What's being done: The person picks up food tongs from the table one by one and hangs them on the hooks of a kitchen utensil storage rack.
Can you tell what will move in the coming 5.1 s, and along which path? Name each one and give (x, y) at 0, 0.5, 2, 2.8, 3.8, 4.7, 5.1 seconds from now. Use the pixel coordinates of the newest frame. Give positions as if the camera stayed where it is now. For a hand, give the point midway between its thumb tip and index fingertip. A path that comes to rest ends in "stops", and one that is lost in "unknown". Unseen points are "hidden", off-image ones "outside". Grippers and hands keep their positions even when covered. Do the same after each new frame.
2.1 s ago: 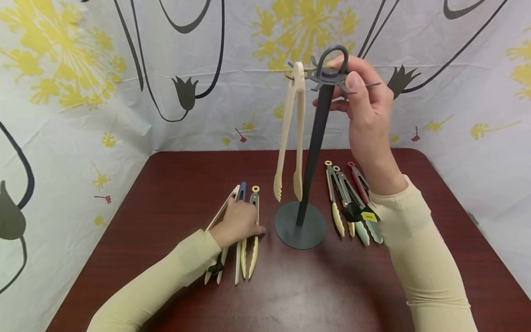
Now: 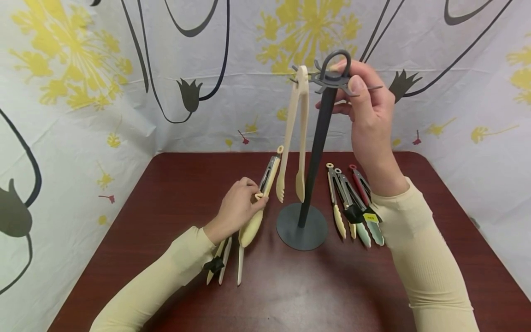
yellow and steel pasta tongs: (262, 195) (261, 182) (267, 134) (271, 128) (276, 132) (281, 135) (282, 134)
left hand: (269, 201) (267, 188) (270, 146) (275, 141) (279, 146) (286, 150) (286, 148)

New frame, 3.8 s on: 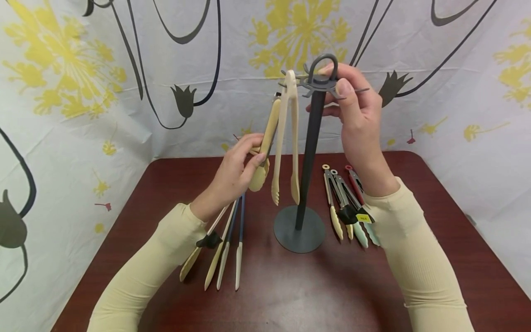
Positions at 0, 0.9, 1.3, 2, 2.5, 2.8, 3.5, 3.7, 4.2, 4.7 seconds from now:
yellow and steel pasta tongs: (269, 135) (273, 138) (274, 137) (281, 134) (284, 134) (286, 135) stops
left hand: (272, 149) (279, 153) (279, 151) (284, 152) (286, 153) (287, 153) (287, 153) (287, 152) (278, 151) (256, 163)

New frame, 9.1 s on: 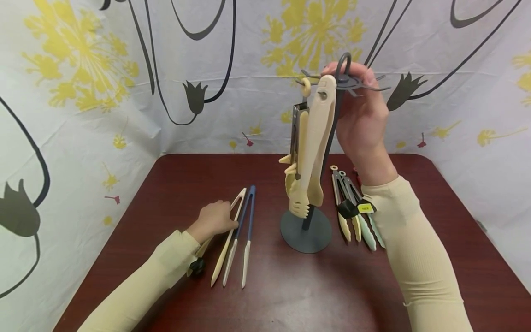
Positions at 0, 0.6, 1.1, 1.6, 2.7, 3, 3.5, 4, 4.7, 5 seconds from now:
beige plastic tongs: (223, 233) (220, 229) (219, 215) (227, 185) (253, 142) (258, 130) (267, 128) (276, 131) (281, 134) (283, 135)
left hand: (237, 222) (236, 218) (236, 196) (242, 170) (265, 133) (268, 124) (279, 119) (285, 125) (290, 130) (292, 132)
right hand: (355, 71) (354, 73) (354, 70) (352, 67) (346, 76) stops

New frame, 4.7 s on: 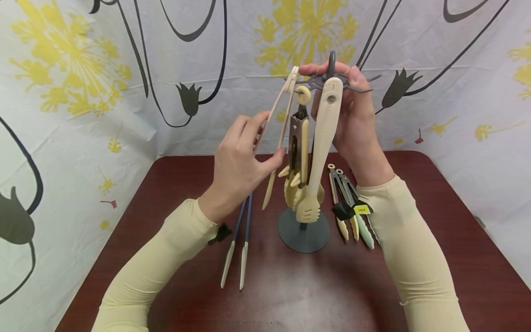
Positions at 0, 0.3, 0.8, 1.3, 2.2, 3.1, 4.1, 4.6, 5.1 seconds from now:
beige plastic tongs: (272, 136) (274, 136) (281, 136) (285, 136) (287, 136) (283, 139) stops
left hand: (282, 131) (284, 132) (289, 135) (291, 135) (293, 134) (284, 140) (245, 215) (249, 222) (250, 225)

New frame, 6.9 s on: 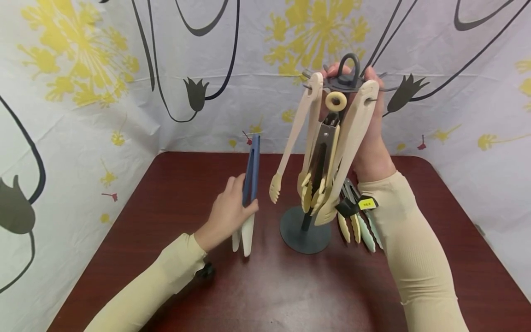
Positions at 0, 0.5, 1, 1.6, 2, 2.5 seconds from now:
blue tongs with white tips: (248, 196) (251, 161) (262, 137) (274, 129) (280, 131) (284, 134)
left hand: (255, 187) (258, 157) (267, 136) (277, 132) (283, 134) (288, 139)

